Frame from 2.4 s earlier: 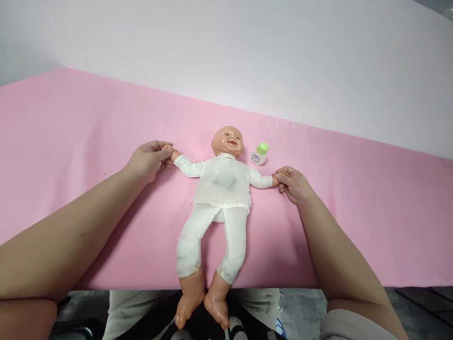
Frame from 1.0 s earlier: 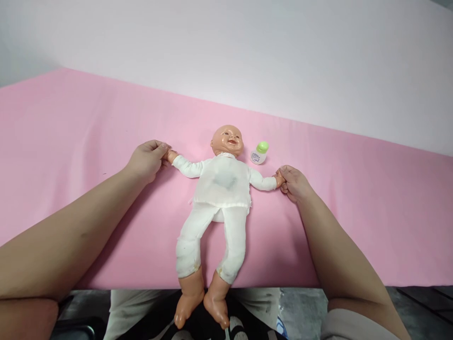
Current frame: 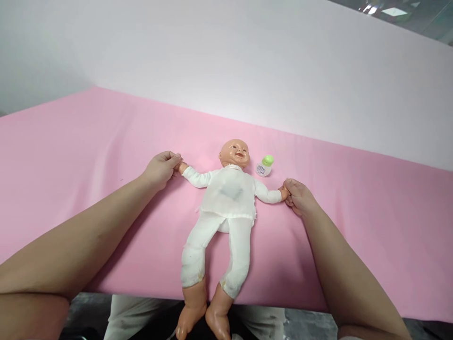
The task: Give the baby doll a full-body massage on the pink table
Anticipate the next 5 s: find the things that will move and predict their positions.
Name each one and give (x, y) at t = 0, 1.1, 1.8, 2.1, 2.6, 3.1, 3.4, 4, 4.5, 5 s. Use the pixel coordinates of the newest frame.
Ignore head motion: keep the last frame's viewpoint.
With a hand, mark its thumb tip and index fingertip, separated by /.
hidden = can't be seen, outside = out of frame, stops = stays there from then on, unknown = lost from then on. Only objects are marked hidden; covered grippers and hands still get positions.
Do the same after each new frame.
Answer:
left hand: (185, 157)/(178, 161) (183, 158)/(180, 160) (182, 160)/(182, 157) (183, 160)/(180, 155) (191, 167)/(191, 165) (200, 173)/(198, 165) (214, 205)/(229, 194) (192, 158)/(186, 165) (213, 198)/(222, 186) (215, 195)/(222, 184)
right hand: (283, 179)/(285, 188) (285, 178)/(284, 188) (284, 183)/(283, 180) (285, 184)/(284, 178) (277, 186)/(275, 180) (269, 189)/(275, 179) (249, 210)/(234, 201) (276, 179)/(277, 178) (254, 203)/(245, 194) (256, 200)/(251, 188)

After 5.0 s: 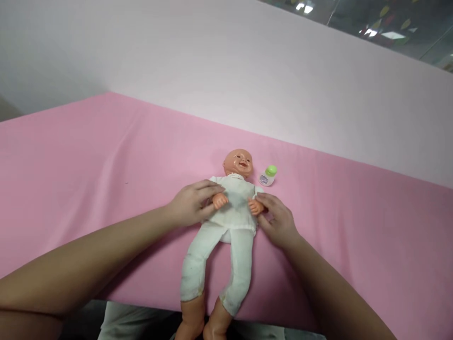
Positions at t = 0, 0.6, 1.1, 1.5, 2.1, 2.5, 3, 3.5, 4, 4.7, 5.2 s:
left hand: (219, 203)/(225, 192) (200, 169)/(198, 171) (219, 213)/(232, 203) (210, 183)/(209, 179) (200, 165)/(197, 169) (215, 208)/(228, 200) (198, 171)/(195, 171) (197, 168)/(192, 168) (215, 207)/(227, 200) (195, 169)/(190, 167) (212, 198)/(216, 187)
right hand: (259, 211)/(255, 198) (281, 190)/(284, 183) (253, 219)/(243, 211) (276, 197)/(280, 183) (277, 193)/(285, 183) (258, 214)/(247, 209) (280, 193)/(288, 181) (281, 189)/(290, 182) (256, 215)/(245, 208) (284, 189)/(290, 186) (262, 212)/(262, 197)

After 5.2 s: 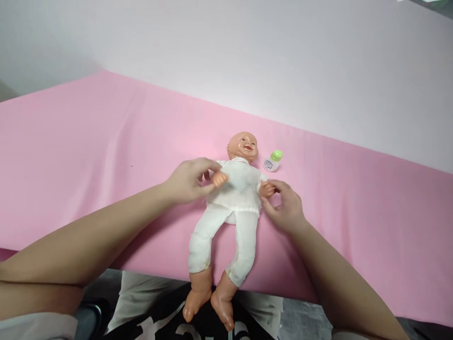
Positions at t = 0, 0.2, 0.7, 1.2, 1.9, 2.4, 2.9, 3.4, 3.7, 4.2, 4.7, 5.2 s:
left hand: (216, 182)/(219, 172) (220, 194)/(229, 191) (199, 156)/(194, 143) (197, 152)/(192, 142) (218, 178)/(220, 171) (193, 154)/(189, 150) (216, 198)/(233, 197) (235, 256)/(255, 239) (233, 217)/(245, 198) (225, 190)/(240, 183) (237, 249)/(253, 253) (225, 181)/(225, 176)
right hand: (265, 197)/(266, 182) (258, 202)/(245, 196) (287, 176)/(297, 167) (287, 176)/(301, 167) (269, 188)/(282, 169) (288, 174)/(304, 169) (287, 175)/(308, 168) (290, 173)/(311, 167) (283, 174)/(296, 165) (260, 186)/(259, 174) (293, 172)/(301, 169) (273, 180)/(280, 167)

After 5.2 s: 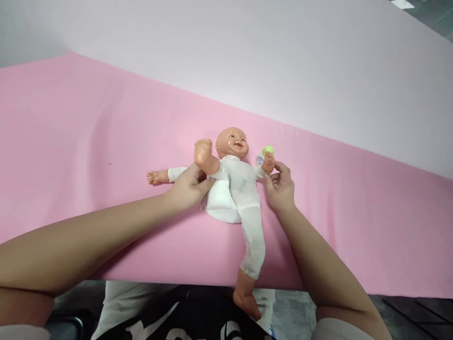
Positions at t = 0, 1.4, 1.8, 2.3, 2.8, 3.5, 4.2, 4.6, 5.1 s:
left hand: (216, 179)/(216, 174) (222, 218)/(240, 209) (214, 187)/(228, 183) (225, 223)/(239, 217) (224, 213)/(239, 207) (221, 200)/(233, 194) (221, 197)/(231, 193) (221, 186)/(220, 188) (226, 234)/(241, 229)
right hand: (264, 176)/(271, 164) (280, 168)/(289, 162) (257, 182)/(252, 166) (274, 169)/(281, 158) (276, 172)/(282, 158) (259, 184)/(262, 163) (272, 173)/(273, 159) (244, 196)/(240, 176) (278, 169)/(280, 163)

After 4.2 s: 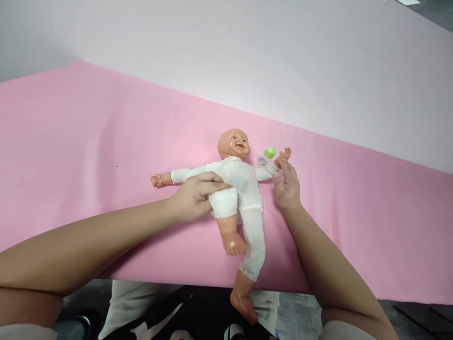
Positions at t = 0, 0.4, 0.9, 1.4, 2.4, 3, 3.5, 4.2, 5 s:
left hand: (223, 198)/(233, 194) (223, 187)/(222, 189) (227, 235)/(242, 230) (229, 244)/(241, 238) (227, 228)/(242, 222) (230, 241)/(242, 236) (220, 187)/(221, 192) (229, 231)/(240, 223) (222, 187)/(216, 188)
right hand: (274, 174)/(275, 159) (246, 196)/(242, 177) (280, 170)/(282, 163) (275, 172)/(278, 163) (273, 175)/(275, 164) (277, 174)/(280, 165) (248, 195)/(242, 177) (273, 174)/(282, 161) (248, 204)/(241, 177)

